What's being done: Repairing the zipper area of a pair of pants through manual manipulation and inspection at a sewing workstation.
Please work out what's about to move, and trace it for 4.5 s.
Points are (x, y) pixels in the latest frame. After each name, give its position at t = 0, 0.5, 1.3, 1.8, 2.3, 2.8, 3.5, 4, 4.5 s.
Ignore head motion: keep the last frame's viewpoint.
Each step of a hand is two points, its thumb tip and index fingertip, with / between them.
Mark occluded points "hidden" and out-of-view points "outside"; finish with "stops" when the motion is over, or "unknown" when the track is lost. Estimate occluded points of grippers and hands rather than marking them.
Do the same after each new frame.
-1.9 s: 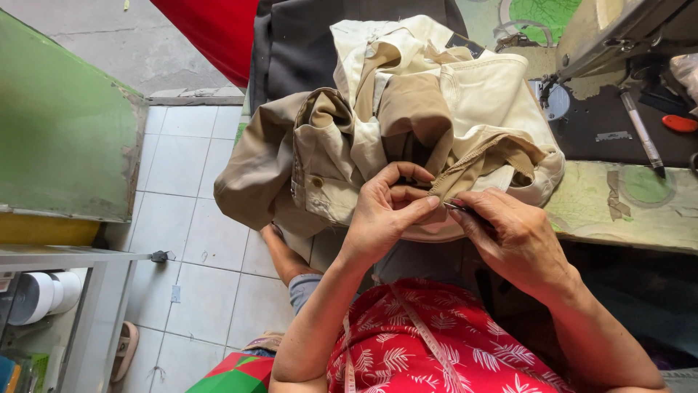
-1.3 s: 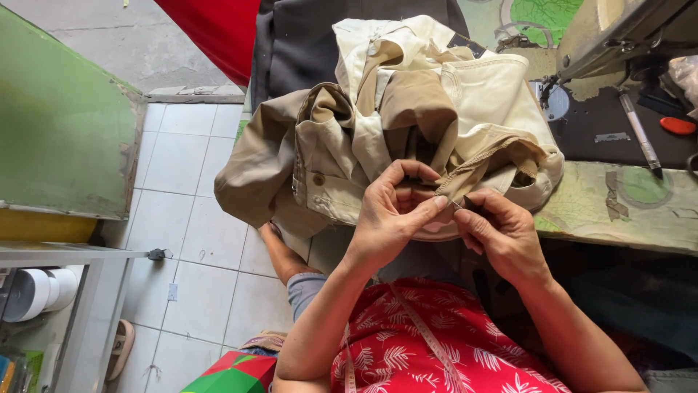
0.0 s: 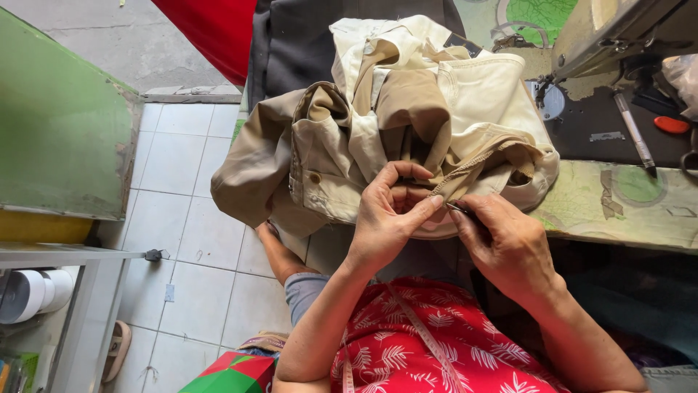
small metal thread snips: (462, 211) (475, 207) (477, 205) (462, 214) (479, 213) (473, 212) (478, 201) (477, 202) (530, 157)
left hand: (441, 200)/(430, 177) (439, 198)/(428, 174) (431, 221)/(436, 193) (429, 226)/(434, 197) (430, 205)/(433, 188) (436, 207)/(443, 186) (435, 200)/(449, 166) (436, 198)/(449, 176) (474, 172)/(477, 130)
right hand: (450, 213)/(452, 205) (460, 209)/(465, 198) (454, 213)/(454, 212) (442, 218)/(448, 228) (457, 212)/(459, 210) (453, 210)/(459, 211) (444, 200)/(449, 198) (444, 196)/(453, 187) (486, 167)/(492, 150)

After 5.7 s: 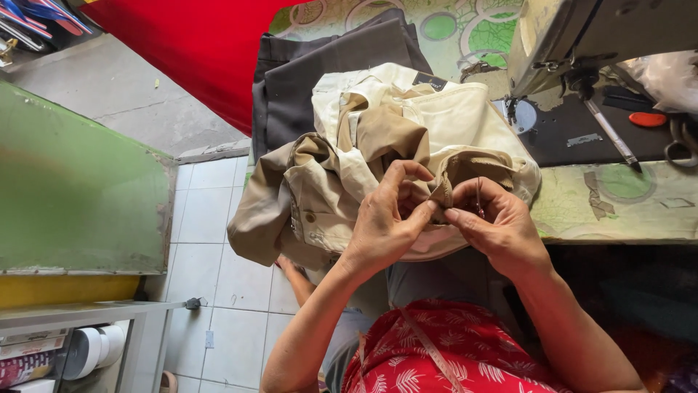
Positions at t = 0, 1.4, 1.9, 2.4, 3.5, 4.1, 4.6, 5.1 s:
small metal thread snips: (479, 202) (475, 203) (465, 233) (456, 232) (452, 241) (455, 240) (457, 244) (458, 247)
left hand: (434, 206)/(433, 179) (430, 212)/(429, 197) (440, 221)/(445, 210) (439, 223)/(442, 211) (441, 225)/(440, 212) (444, 228)/(444, 215) (439, 226)/(440, 213) (433, 223)/(433, 208)
right hand: (448, 213)/(451, 201) (449, 216)/(449, 203) (455, 236)/(458, 225) (454, 238)/(450, 228) (458, 244)/(442, 250) (459, 238)/(442, 248) (462, 240)/(447, 251) (461, 248)/(448, 252)

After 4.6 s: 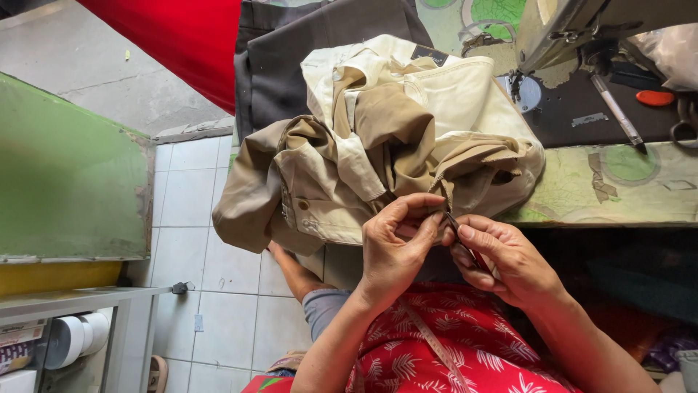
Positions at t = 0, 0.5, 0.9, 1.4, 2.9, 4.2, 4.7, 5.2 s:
khaki pants with cream lining: (377, 142) (374, 141) (373, 141) (371, 142) (376, 151) (369, 155) (363, 152) (354, 155)
small metal thread snips: (458, 231) (460, 235) (472, 212) (472, 207) (487, 239) (464, 192) (461, 197) (443, 206)
left hand: (442, 214)/(443, 201) (435, 212)/(436, 196) (431, 211)/(435, 193) (426, 208)/(441, 202) (410, 245)/(415, 246) (415, 213)/(409, 203) (427, 206)/(417, 186) (420, 206)/(417, 195)
right hand: (464, 228)/(447, 239) (463, 236)/(448, 240) (448, 212)/(448, 212) (452, 212)/(449, 215) (477, 231)/(465, 217) (439, 208)/(440, 197) (448, 208)/(450, 189) (450, 210)/(445, 201)

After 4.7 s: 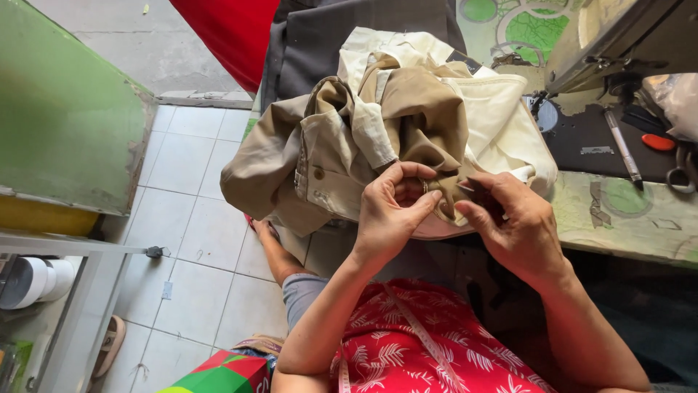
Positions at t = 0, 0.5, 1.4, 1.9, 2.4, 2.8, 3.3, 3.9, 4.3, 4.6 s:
small metal thread snips: (474, 191) (456, 197) (467, 199) (471, 205) (474, 204) (455, 198) (469, 199) (492, 218) (487, 217) (484, 216)
left hand: (441, 194)/(435, 173) (437, 191)/(435, 181) (435, 201)/(439, 183) (437, 200)/(439, 186) (440, 202)/(442, 188) (432, 197)/(432, 189) (425, 191)/(425, 190) (429, 203)/(427, 194) (428, 205)/(429, 198) (430, 207)/(432, 200)
right hand: (460, 200)/(465, 183) (462, 202)/(459, 192) (445, 198)/(445, 189) (455, 202)/(459, 188) (445, 200)/(447, 192) (448, 200)/(454, 187) (448, 200)/(446, 205) (448, 214)/(458, 198) (452, 208)/(453, 203) (451, 206)/(450, 205)

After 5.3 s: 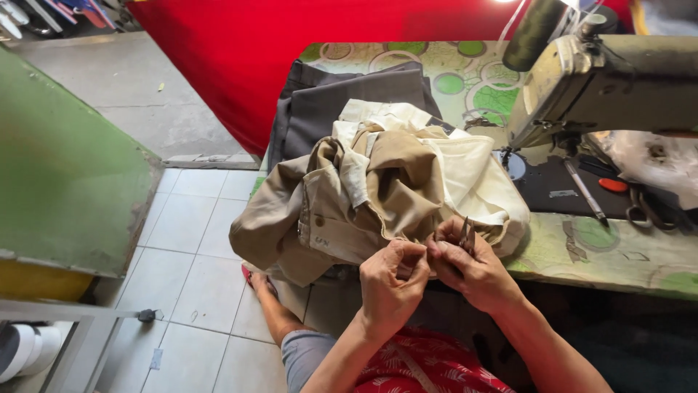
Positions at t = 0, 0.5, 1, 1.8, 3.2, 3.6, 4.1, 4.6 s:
small metal thread snips: (467, 237) (482, 237) (498, 236) hidden (443, 249) (482, 245) (451, 258) (486, 245)
left hand: (424, 254)/(425, 258) (399, 223)/(403, 214) (425, 237)/(426, 239) (422, 239)/(416, 229) (427, 242)/(421, 228) (421, 239)/(421, 230) stops
right hand: (436, 248)/(441, 251) (452, 288)/(451, 292) (471, 235)/(466, 226) (470, 244)/(474, 234) (430, 252)/(434, 245) (456, 233)/(461, 236) (436, 249)/(444, 243) (457, 234)/(467, 236)

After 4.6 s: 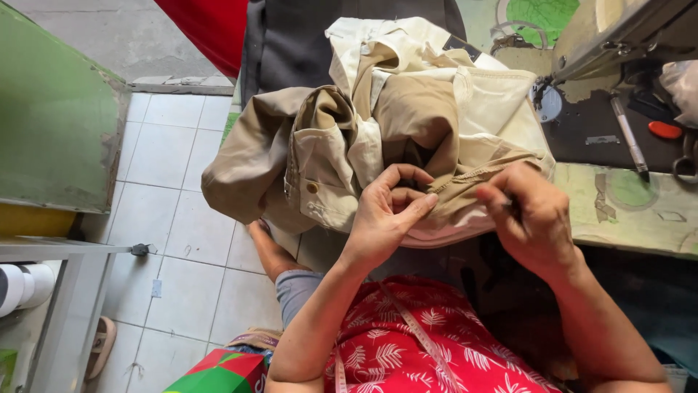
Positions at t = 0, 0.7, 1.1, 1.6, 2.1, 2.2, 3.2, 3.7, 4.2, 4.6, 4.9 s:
khaki pants with cream lining: (382, 135) (380, 136) (389, 143) (390, 146) (392, 149) (392, 151) (383, 150) (387, 150) (387, 151) (388, 147) (385, 145)
small metal thread snips: (513, 207) (460, 219) (462, 218) (501, 222) (483, 228) (476, 230) (477, 232) (473, 232) (519, 214) (528, 211) (490, 161)
left hand: (434, 200)/(431, 181) (439, 203)/(431, 188) (440, 207)/(434, 193) (459, 218)/(457, 221) (459, 238)/(458, 236) (454, 242)/(453, 238) (447, 248)/(451, 252) (452, 250)/(452, 254) (453, 246)/(454, 253) (444, 238)/(452, 225) (439, 209)/(435, 191)
right hand: (478, 193)/(488, 195) (455, 227)/(459, 210) (457, 227)/(462, 212) (485, 223)/(485, 215) (467, 228)/(462, 218) (457, 232)/(453, 223) (468, 227)/(466, 227) (454, 230)/(460, 234) (491, 208)/(488, 214) (505, 206)/(500, 200) (476, 162)/(478, 152)

